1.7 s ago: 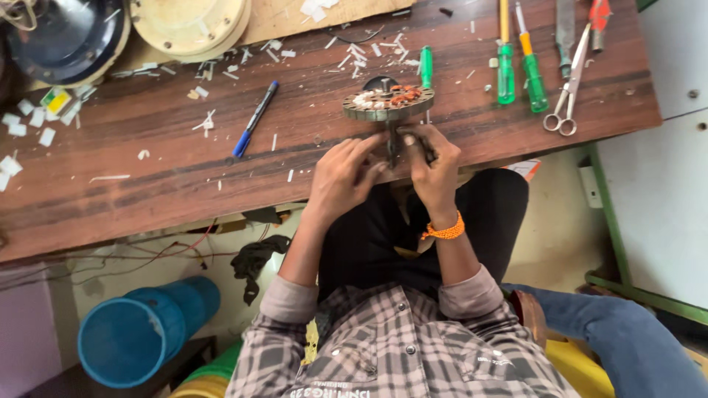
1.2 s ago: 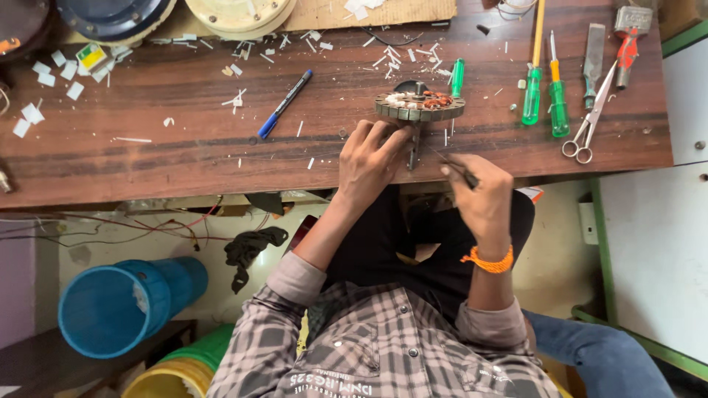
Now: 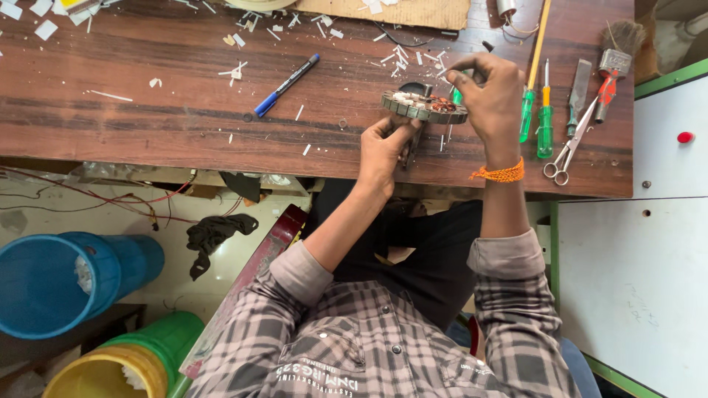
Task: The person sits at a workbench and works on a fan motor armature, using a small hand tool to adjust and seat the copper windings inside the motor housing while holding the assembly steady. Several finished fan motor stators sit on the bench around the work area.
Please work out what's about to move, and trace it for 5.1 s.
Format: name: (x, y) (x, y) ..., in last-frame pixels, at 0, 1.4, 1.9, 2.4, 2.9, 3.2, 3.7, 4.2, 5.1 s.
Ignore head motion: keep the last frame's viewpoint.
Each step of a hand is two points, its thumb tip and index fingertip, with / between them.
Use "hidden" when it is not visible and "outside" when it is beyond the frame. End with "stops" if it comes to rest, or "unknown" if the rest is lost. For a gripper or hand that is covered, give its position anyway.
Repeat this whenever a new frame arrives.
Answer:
small dark hand tool: (473, 75) (436, 176) (447, 175) (454, 86) (503, 81) (512, 116) (420, 169) (466, 174) (512, 98)
left hand: (416, 122)/(413, 130) (398, 134)/(425, 128) (398, 149)/(406, 137) (411, 129)/(411, 133) (420, 136)/(412, 116) (423, 124)/(433, 74) (416, 125)/(434, 92) (402, 153)/(411, 144) (421, 143)/(419, 123)
right hand: (453, 73)/(454, 69) (415, 170)/(417, 166) (429, 164)/(430, 156) (429, 86)/(432, 83) (480, 76)/(483, 74) (478, 110)/(479, 112) (405, 162)/(405, 157) (442, 166)/(441, 157) (488, 96)/(494, 93)

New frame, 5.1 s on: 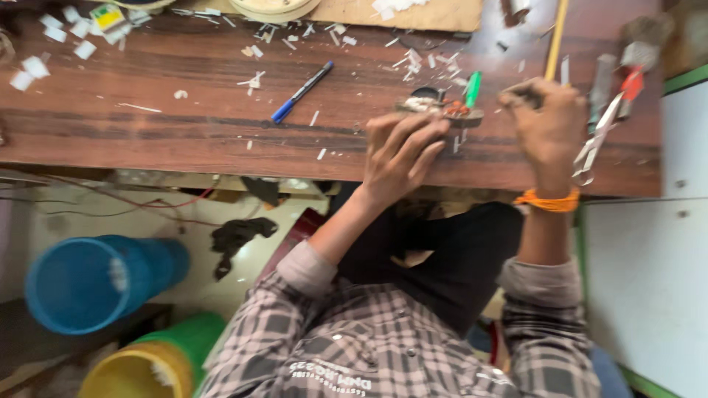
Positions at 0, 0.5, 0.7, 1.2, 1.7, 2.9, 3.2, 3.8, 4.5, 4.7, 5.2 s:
small dark hand tool: (529, 97) (480, 155) (451, 171) (467, 183) (465, 100) (487, 155) (451, 170) (483, 138) (519, 90) (536, 104) (446, 169)
left hand: (434, 145)/(431, 126) (430, 129)/(432, 78) (427, 129)/(438, 87) (417, 151)/(427, 141) (423, 133)/(419, 133) (434, 127)/(443, 103) (429, 132)/(446, 114) (429, 146)/(427, 138) (432, 136)/(427, 133) (438, 133)/(442, 96) (425, 131)/(440, 101)
right hand: (503, 96)/(510, 92) (453, 149)/(457, 144) (435, 164)/(435, 157) (444, 170)/(444, 161) (437, 95)/(442, 89) (459, 147)/(460, 141) (434, 161)/(433, 155) (456, 128)/(462, 124) (491, 86)/(495, 82) (498, 99)/(502, 95) (430, 159)/(430, 155)

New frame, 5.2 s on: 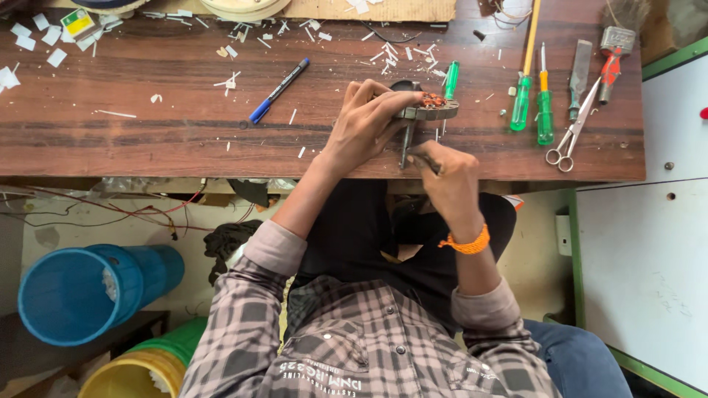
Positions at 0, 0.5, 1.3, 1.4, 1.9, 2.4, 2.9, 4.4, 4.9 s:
small dark hand tool: (428, 161) (467, 158) (501, 83) (511, 89) (432, 159) (453, 168) (437, 99) (432, 155) (424, 163)
left hand: (406, 124)/(417, 94) (407, 145)/(405, 136) (414, 132)/(408, 129) (422, 134)/(417, 114) (409, 122)/(416, 84) (402, 137)/(417, 126) (410, 128)/(404, 127) (393, 117)/(400, 84) (387, 120)/(396, 86)
right hand: (412, 153)/(412, 148) (440, 149)/(444, 142) (469, 81)/(475, 77) (476, 90)/(480, 88) (409, 150)/(414, 146) (432, 157)/(432, 149) (407, 98)/(416, 91) (413, 143)/(418, 138) (420, 149)/(413, 135)

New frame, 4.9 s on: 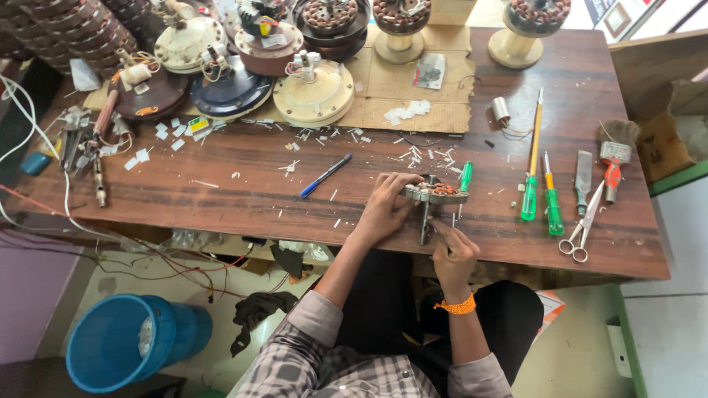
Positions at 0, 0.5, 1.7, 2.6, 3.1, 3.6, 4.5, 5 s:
small dark hand tool: (445, 243) (437, 243) (444, 245) (439, 247) (442, 244) (431, 255) (467, 249) (468, 198)
left hand: (412, 204)/(419, 177) (413, 205)/(418, 180) (419, 207)/(421, 182) (133, 207)/(127, 214) (357, 226)/(359, 219) (378, 234)/(383, 221) (419, 226)/(435, 206) (434, 213)/(439, 213)
right hand: (441, 231)/(435, 218) (439, 231)/(432, 215) (439, 231)/(437, 224) (431, 236)/(431, 229) (433, 230)/(433, 224) (424, 244)/(426, 243) (453, 239)/(453, 229) (448, 190)/(447, 185)

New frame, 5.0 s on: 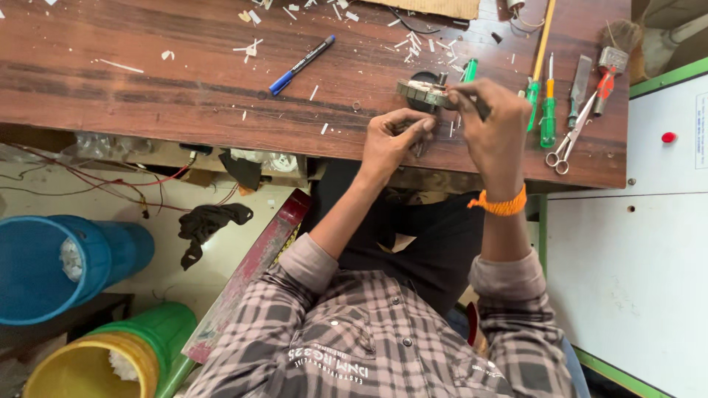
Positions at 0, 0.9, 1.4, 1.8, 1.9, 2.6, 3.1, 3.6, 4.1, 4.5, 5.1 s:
fan stator with copper windings and shaft: (435, 96) (442, 103) (438, 104) (433, 103) (434, 103) (413, 98) (406, 96) (404, 93) (424, 101) (424, 96) (432, 95)
small dark hand tool: (478, 104) (515, 106) (439, 151) (418, 160) (418, 164) (400, 155) (405, 157) (409, 159) (414, 160) (419, 160) (428, 161)
left hand: (429, 121)/(433, 121) (431, 114)/(442, 70) (421, 119)/(436, 100) (408, 113)/(427, 98) (410, 112)/(428, 96) (388, 105)/(404, 78) (390, 100)/(397, 82) (391, 96)/(397, 81) (388, 110)/(412, 85) (399, 105)/(410, 77) (404, 139)/(429, 126)
right hand: (456, 93)/(456, 88) (485, 97)/(485, 98) (427, 142)/(428, 135) (408, 157)/(409, 146) (407, 157)/(409, 148) (391, 154)/(393, 142) (394, 151)/(389, 132) (383, 151)/(382, 133) (404, 154)/(405, 136) (413, 152)/(411, 134) (419, 146)/(417, 136)

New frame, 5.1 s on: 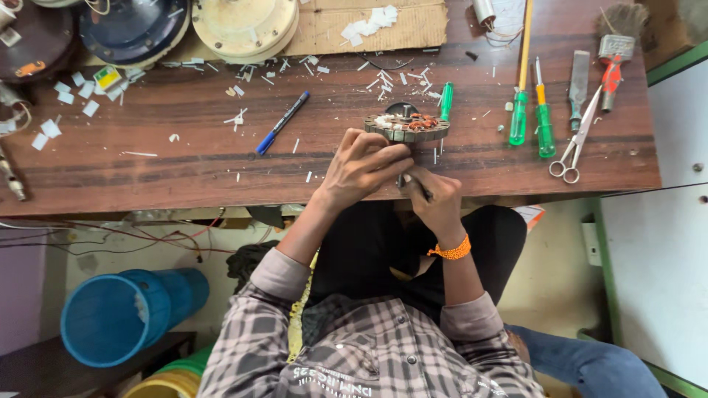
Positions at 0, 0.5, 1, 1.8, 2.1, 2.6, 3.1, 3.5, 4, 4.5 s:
small dark hand tool: (421, 189) (463, 182) (441, 97) (501, 118) (456, 147) (436, 169) (453, 156) (444, 182) (444, 181) (467, 180)
left hand: (391, 171)/(410, 157) (412, 167)/(406, 159) (404, 143)/(403, 146) (407, 142)/(413, 101) (407, 146)/(415, 116) (408, 145)/(416, 125) (408, 145)/(417, 123) (406, 146)/(414, 123) stops
right hand: (411, 175)/(406, 166) (445, 174)/(444, 166) (417, 98)/(419, 92) (466, 123)/(467, 119) (429, 158)/(424, 148) (414, 170)/(416, 162) (428, 155)/(422, 148) (421, 178)/(418, 171) (420, 176)/(417, 173) (443, 171)/(439, 171)

